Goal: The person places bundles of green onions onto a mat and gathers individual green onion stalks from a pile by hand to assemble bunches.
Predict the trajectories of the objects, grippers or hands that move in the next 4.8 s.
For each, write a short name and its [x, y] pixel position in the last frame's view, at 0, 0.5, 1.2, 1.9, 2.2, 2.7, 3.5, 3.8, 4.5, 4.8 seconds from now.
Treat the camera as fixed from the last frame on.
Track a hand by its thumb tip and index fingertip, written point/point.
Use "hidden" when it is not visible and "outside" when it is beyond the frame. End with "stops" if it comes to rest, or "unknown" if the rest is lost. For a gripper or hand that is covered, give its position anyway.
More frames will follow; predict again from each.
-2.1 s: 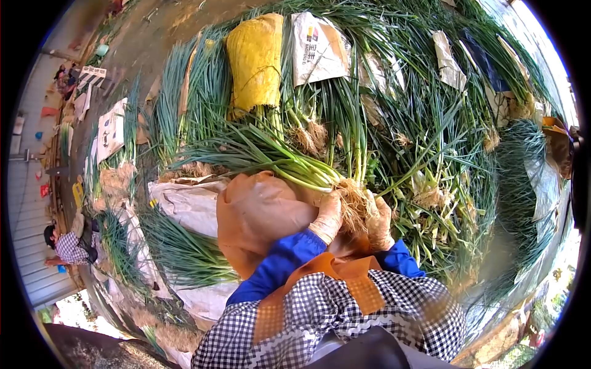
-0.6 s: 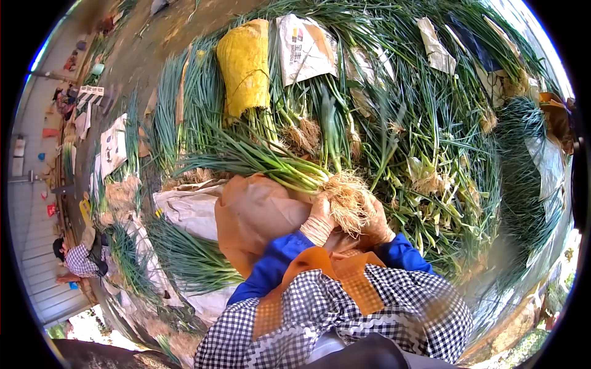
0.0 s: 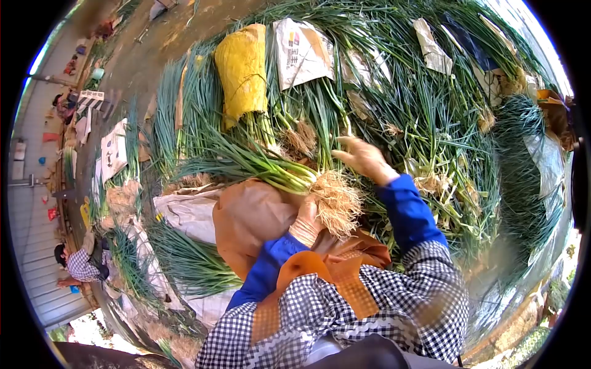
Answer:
large bunch of green onions: [288, 173] [278, 170] [275, 169] [274, 167] [252, 162] [287, 172] [287, 173] [281, 170] [277, 164] [291, 169]
left hand: [323, 191]/[332, 184] [313, 177]/[321, 169] [310, 181]/[320, 174] [303, 181]/[313, 173] [288, 186]/[297, 176] [321, 196]/[329, 188] [321, 194]/[327, 186] [317, 190]/[324, 181] [315, 186]/[321, 177] [325, 192]/[332, 183]
right hand: [339, 152]/[343, 142] [385, 153]/[387, 148] [427, 149]/[424, 151] [407, 156]/[408, 154] [338, 167]/[350, 166] [327, 160]/[331, 163] [324, 151]/[327, 153] [339, 168]/[344, 177] [340, 129]/[343, 136] [336, 164]/[334, 168]

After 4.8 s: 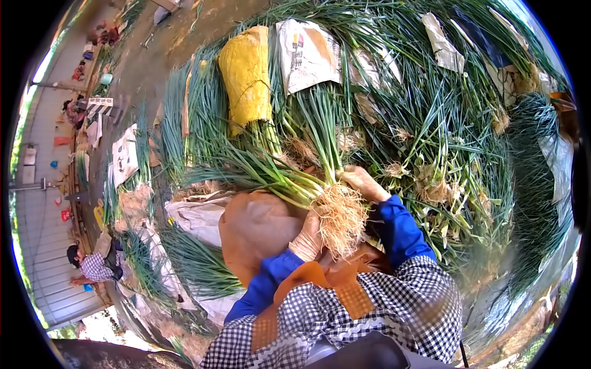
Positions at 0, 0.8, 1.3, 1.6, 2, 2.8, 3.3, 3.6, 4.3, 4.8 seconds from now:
left hand: [328, 206]/[336, 196] [324, 199]/[333, 190] [313, 204]/[321, 193] [320, 204]/[328, 196] [313, 205]/[324, 193] [316, 201]/[328, 191] [312, 195]/[325, 185] [311, 200]/[323, 187] [315, 203]/[327, 190] [325, 202]/[333, 195]
right hand: [341, 176]/[340, 179] [333, 182]/[326, 179] [337, 159]/[326, 169] [329, 168]/[330, 173] [343, 160]/[337, 165] [344, 161]/[346, 168] [347, 197]/[347, 205] [424, 173]/[427, 173] [369, 171]/[372, 169] [337, 186]/[335, 190]

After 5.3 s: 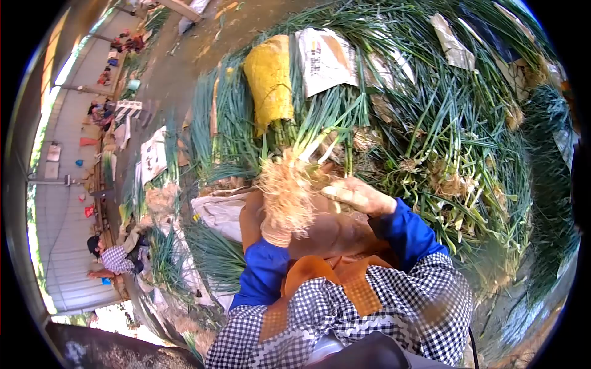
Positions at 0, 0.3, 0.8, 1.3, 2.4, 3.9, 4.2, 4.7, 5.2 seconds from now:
large bunch of green onions: [295, 152] [241, 152] [277, 161] [275, 158] [204, 180] [244, 265] stops
left hand: [273, 180]/[286, 167] [201, 184]/[216, 165] [250, 189]/[267, 169] [244, 189]/[259, 168] [132, 219]/[138, 193] [263, 272]/[268, 268] [239, 271]/[235, 270] [269, 266]/[264, 267] [247, 302]/[250, 299]
right hand: [333, 194]/[331, 203] [389, 161]/[391, 147] [365, 173]/[362, 174] [301, 202]/[298, 198] [311, 166]/[311, 168] [345, 174]/[354, 177] [358, 185]/[365, 183] [363, 182]/[370, 180] [352, 175]/[359, 173]

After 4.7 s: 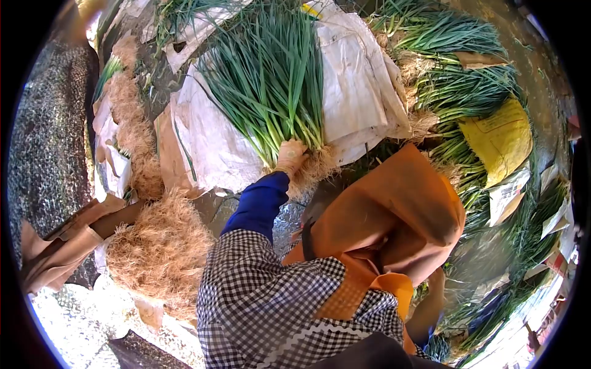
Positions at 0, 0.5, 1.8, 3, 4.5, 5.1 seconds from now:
small bunch of green onions: hidden hidden hidden hidden [449, 228] [462, 249]
left hand: [308, 158]/[302, 149] [263, 171]/[266, 169] [292, 111]/[291, 110] [301, 95]/[302, 96] [262, 194]/[260, 191] [440, 265]/[437, 263]

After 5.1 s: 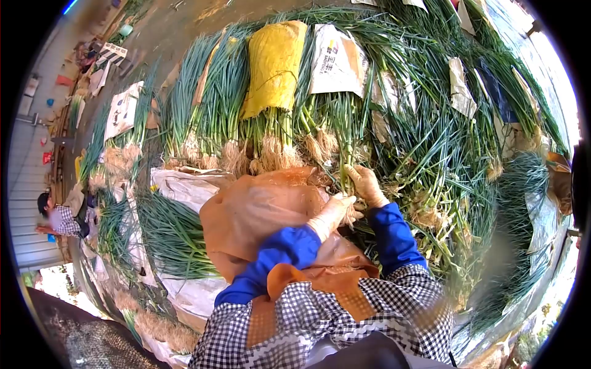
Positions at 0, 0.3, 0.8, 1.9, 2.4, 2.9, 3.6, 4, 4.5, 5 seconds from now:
small bunch of green onions: [348, 157] [334, 155] [335, 156] [260, 133] [274, 146] [296, 156] [319, 160] [326, 163] [327, 162] [332, 162]
left hand: [351, 194]/[352, 195] [338, 188]/[344, 190] [339, 198]/[338, 193] [295, 168]/[301, 164] [304, 176]/[314, 180] [343, 192]/[339, 190] [332, 187]/[332, 185] [328, 188]/[329, 191] [331, 188]/[331, 189] [330, 188]/[336, 190]
right hand: [348, 168]/[347, 176] [397, 191]/[397, 200] [349, 181]/[348, 183] [351, 157]/[353, 159] [412, 161]/[419, 161] [345, 166]/[344, 170] [338, 164]/[332, 171] [339, 203]/[343, 209] [338, 176]/[343, 181] [361, 172]/[351, 177]

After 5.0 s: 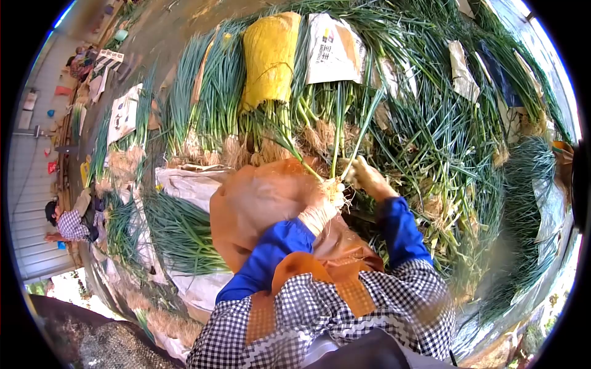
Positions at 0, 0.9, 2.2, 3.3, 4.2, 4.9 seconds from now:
small bunch of green onions: [331, 152] [321, 149] [322, 151] [321, 152] [323, 154] [276, 126]
left hand: [331, 179]/[336, 181] [331, 176]/[337, 177] [335, 179]/[337, 177] [331, 181]/[335, 174] [343, 186]/[343, 188] [298, 150]/[297, 144]
right hand: [361, 160]/[351, 167] [344, 152]/[337, 153] [394, 175]/[400, 174] [364, 173]/[365, 176] [389, 178]/[390, 182] [367, 229]/[357, 221]

